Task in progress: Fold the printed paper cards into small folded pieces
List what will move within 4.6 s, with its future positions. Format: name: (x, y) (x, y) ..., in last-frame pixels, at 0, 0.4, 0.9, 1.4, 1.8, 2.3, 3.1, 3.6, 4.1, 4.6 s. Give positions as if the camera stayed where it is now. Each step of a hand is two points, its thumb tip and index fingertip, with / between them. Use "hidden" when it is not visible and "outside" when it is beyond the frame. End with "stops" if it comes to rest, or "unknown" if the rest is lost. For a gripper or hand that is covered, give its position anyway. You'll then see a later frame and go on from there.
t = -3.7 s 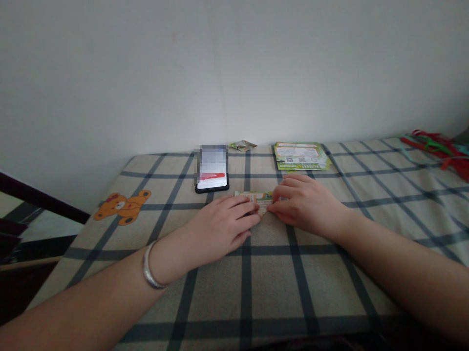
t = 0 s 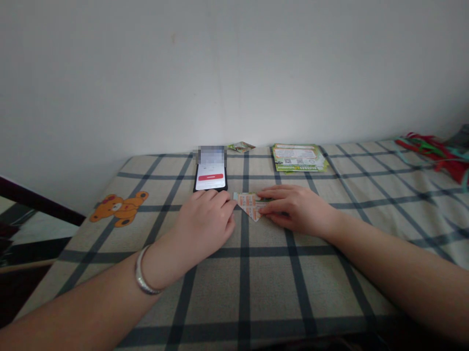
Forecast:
partly folded green and white printed paper: (252, 205) (252, 205) (254, 203) (254, 202) (257, 206) (260, 209) (264, 214) (263, 214) (258, 212) (253, 213)
left hand: (233, 213)/(235, 207) (236, 215)/(238, 205) (248, 234)/(261, 225) (245, 224)/(252, 219) (240, 218)/(249, 214) (243, 224)/(256, 221) (243, 226)/(258, 220) (243, 222)/(253, 212) (249, 231)/(255, 208) (247, 232)/(255, 207)
right hand: (270, 215)/(259, 215) (267, 215)/(256, 215) (269, 211)/(261, 212) (272, 203)/(262, 196) (273, 203)/(267, 204) (271, 215)/(257, 195) (274, 208)/(259, 198) (275, 214)/(264, 203) (269, 220)/(265, 207) (266, 224)/(260, 218)

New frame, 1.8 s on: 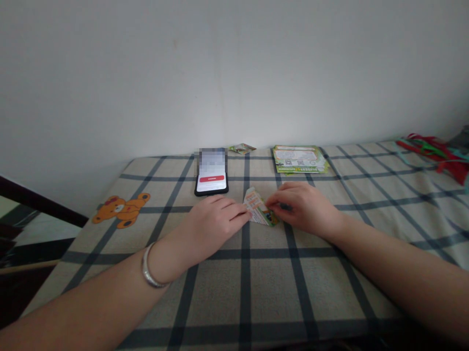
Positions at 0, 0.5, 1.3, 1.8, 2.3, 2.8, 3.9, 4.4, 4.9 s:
partly folded green and white printed paper: (257, 208) (260, 212) (265, 216) (263, 216) (259, 214) (254, 216) stops
left hand: (241, 220)/(250, 216) (244, 226)/(256, 223) (244, 228)/(258, 222) (244, 224)/(254, 214) (249, 233)/(255, 210) (248, 234)/(255, 209) (249, 227)/(248, 222) (250, 224)/(248, 221) (251, 226)/(245, 224)
right hand: (274, 205)/(268, 206) (272, 217)/(257, 198) (275, 210)/(260, 200) (275, 216)/(264, 205) (269, 222)/(266, 209) (266, 226)/(260, 220) (270, 231)/(267, 227) (266, 226)/(266, 226) (267, 222)/(269, 225)

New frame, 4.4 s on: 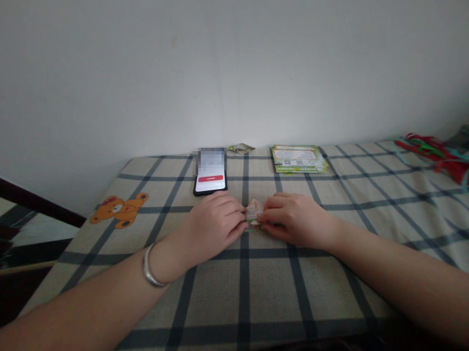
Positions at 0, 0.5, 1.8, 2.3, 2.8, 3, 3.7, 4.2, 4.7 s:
left hand: (248, 224)/(246, 221) (249, 227)/(243, 225) (246, 217)/(238, 221) (244, 216)/(240, 214) (246, 222)/(251, 222) (246, 225)/(253, 222) (248, 226)/(254, 222) (242, 226)/(250, 224) (237, 226)/(241, 225)
right hand: (264, 226)/(265, 226) (265, 222)/(268, 226) (259, 215)/(262, 216) (259, 214)/(261, 215) (266, 216)/(259, 217) (270, 213)/(264, 213) (271, 219)/(257, 222) (274, 219)/(268, 225) (285, 212)/(275, 223)

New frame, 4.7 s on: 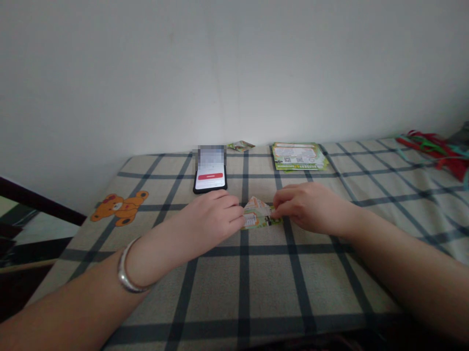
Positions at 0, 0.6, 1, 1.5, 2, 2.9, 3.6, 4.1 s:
left hand: (237, 222)/(241, 222) (233, 218)/(241, 222) (234, 219)/(241, 223) (239, 217)/(243, 211) (245, 223)/(249, 200) (244, 218)/(253, 201) (242, 210)/(245, 211) (239, 215)/(246, 216)
right hand: (285, 209)/(275, 220) (294, 209)/(284, 220) (293, 209)/(285, 220) (269, 213)/(265, 206) (265, 216)/(256, 209) (264, 211)/(265, 209) (268, 209)/(266, 208) (266, 215)/(265, 214)

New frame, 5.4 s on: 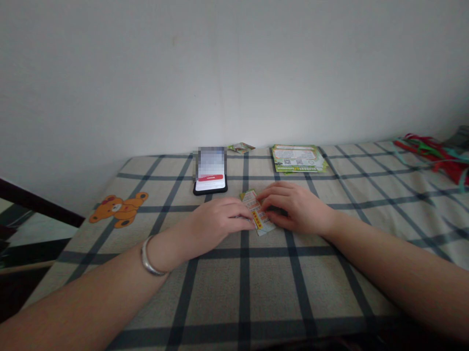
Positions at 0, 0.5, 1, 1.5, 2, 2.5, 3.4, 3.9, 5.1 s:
left hand: (245, 225)/(257, 228) (247, 232)/(256, 235) (243, 224)/(252, 227) (242, 223)/(247, 222) (246, 225)/(250, 219) (252, 241)/(253, 217) (246, 223)/(245, 219) (245, 218)/(241, 220) (246, 214)/(243, 215)
right hand: (269, 215)/(261, 213) (269, 215)/(252, 202) (275, 209)/(258, 205) (274, 210)/(265, 209) (273, 214)/(275, 214) (271, 217)/(276, 219) (267, 220)/(263, 219) (266, 217)/(261, 216) (261, 213)/(263, 215)

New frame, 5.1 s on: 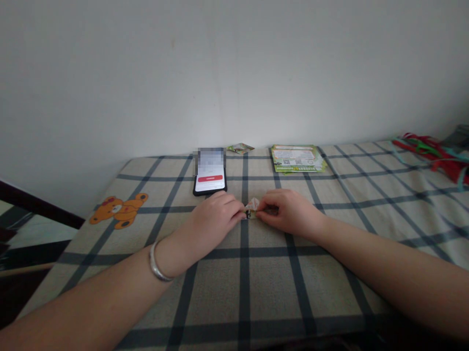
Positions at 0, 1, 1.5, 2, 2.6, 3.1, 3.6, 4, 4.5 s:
left hand: (245, 215)/(242, 216) (242, 216)/(248, 211) (246, 217)/(253, 215) (246, 218)/(251, 216) (243, 218)/(254, 214) (243, 222)/(256, 217) (245, 220)/(252, 216) (244, 220)/(254, 216) (243, 221)/(248, 218)
right hand: (260, 213)/(262, 216) (257, 213)/(259, 213) (258, 212)/(260, 208) (264, 207)/(266, 208) (264, 208)/(267, 207) (264, 207)/(267, 208) (264, 216)/(256, 217) (264, 217)/(259, 218) (270, 214)/(267, 218)

